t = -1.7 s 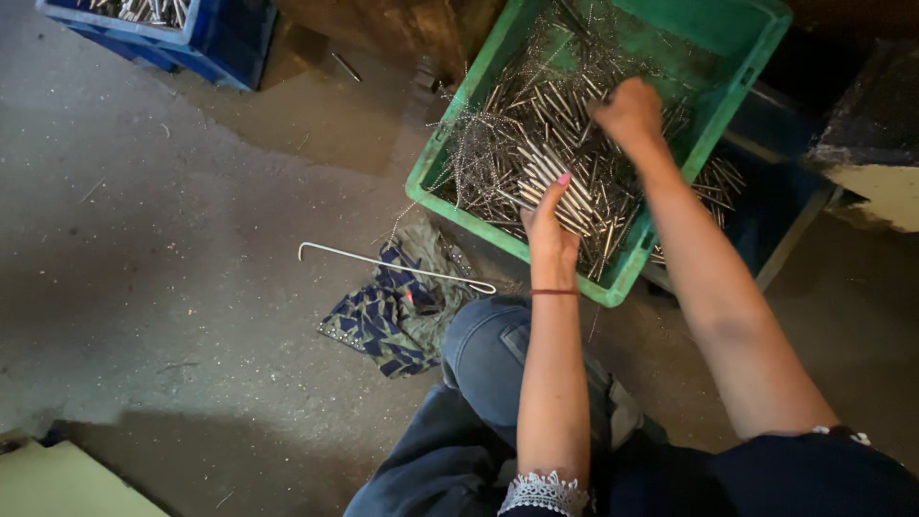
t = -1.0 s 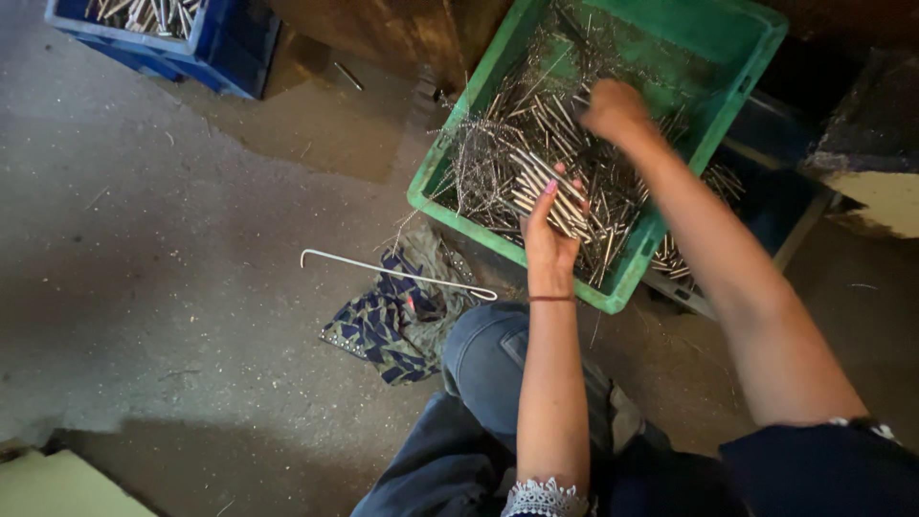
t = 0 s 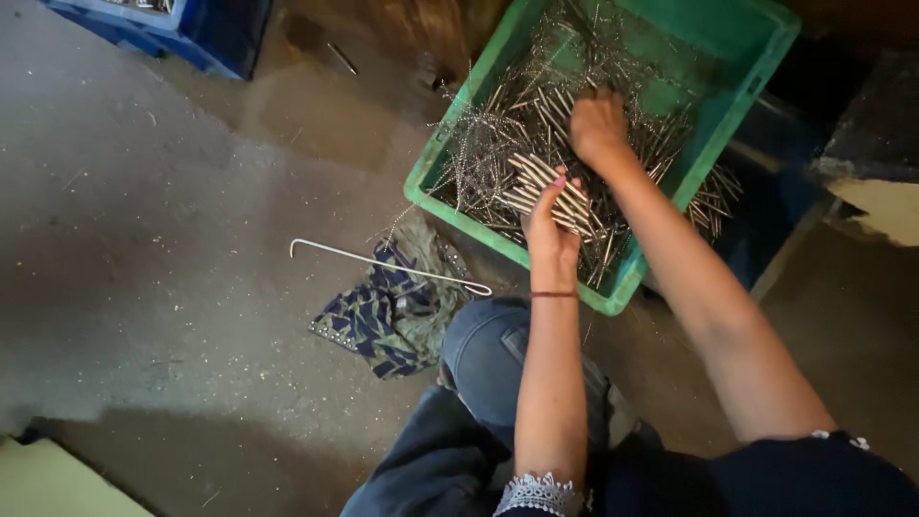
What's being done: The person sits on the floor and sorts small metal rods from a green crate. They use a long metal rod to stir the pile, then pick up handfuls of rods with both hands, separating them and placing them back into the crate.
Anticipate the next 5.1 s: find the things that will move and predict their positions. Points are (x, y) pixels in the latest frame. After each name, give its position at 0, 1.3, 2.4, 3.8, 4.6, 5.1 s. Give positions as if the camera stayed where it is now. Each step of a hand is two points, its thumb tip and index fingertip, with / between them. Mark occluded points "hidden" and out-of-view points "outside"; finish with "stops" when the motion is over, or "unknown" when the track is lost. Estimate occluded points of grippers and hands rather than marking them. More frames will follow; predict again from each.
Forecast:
bundle of metal rods: (551, 194) (545, 194) (552, 197) (567, 193) stops
few metal rods: hidden hidden hidden hidden (536, 71) (602, 41)
left hand: (563, 159)/(549, 144) (539, 154)/(549, 148) (559, 163)/(554, 151) (583, 162)/(570, 147) (589, 171)/(576, 157) (590, 174)/(576, 161)
right hand: (571, 124)/(581, 110) (589, 185)/(592, 170) (552, 68)/(540, 61) (540, 57)/(525, 46) (533, 77)/(526, 67) outside/(583, 12)

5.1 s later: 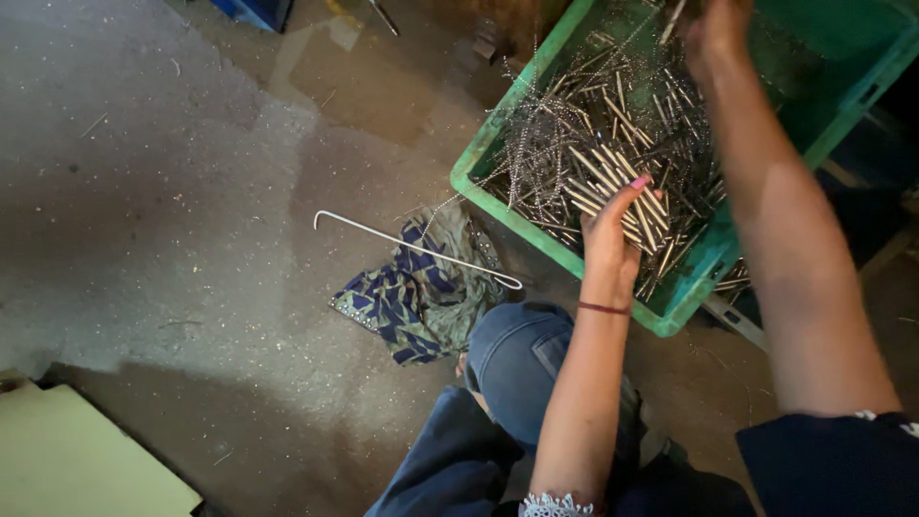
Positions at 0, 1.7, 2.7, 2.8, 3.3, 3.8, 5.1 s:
bundle of metal rods: (619, 194) (628, 192) (683, 196) (726, 206) (741, 241) (773, 233) hidden
few metal rods: (673, 20) hidden (829, 146) (838, 196) hidden hidden hidden
left hand: (644, 173)/(628, 156) (665, 174)/(646, 153) (735, 198)/(713, 159) (786, 213)/(774, 181) (835, 232)/(772, 203) (852, 197)/(840, 162) (587, 160)/(591, 151)

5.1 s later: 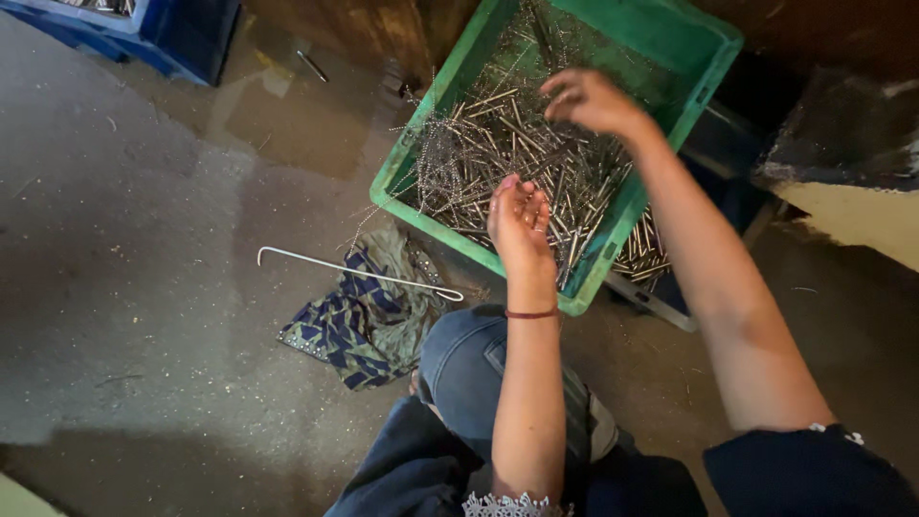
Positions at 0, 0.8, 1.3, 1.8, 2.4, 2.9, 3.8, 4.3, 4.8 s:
left hand: (505, 172)/(509, 165) (502, 166)/(506, 159) (482, 173)/(506, 174) (482, 175)/(507, 175) (484, 173)/(507, 174) (495, 170)/(517, 171) (495, 171)/(505, 173) (504, 169)/(512, 172) (508, 170)/(516, 173)
right hand: (556, 116)/(540, 88) (545, 144)/(550, 138) (547, 126)/(551, 122) (543, 144)/(552, 129) (576, 86)/(577, 86) (568, 137)/(563, 136) (589, 89)/(600, 80) (584, 97)/(596, 94) (585, 99)/(573, 112)

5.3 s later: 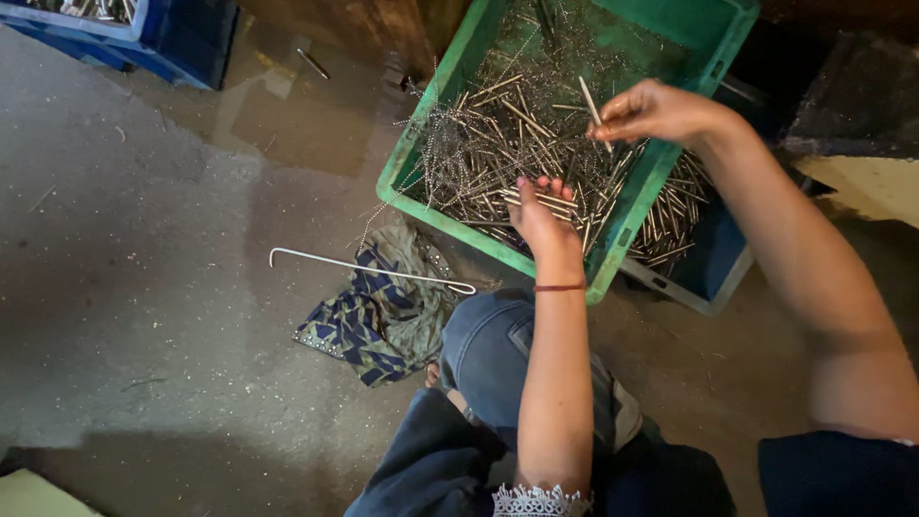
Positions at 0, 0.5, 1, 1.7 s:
left hand: (511, 162)/(517, 163) (500, 158)/(522, 163) (479, 170)/(512, 152) (511, 164)/(517, 168)
right hand: (599, 135)/(587, 131) (571, 140)/(572, 133) (569, 96)/(566, 99) (564, 50)/(599, 28)

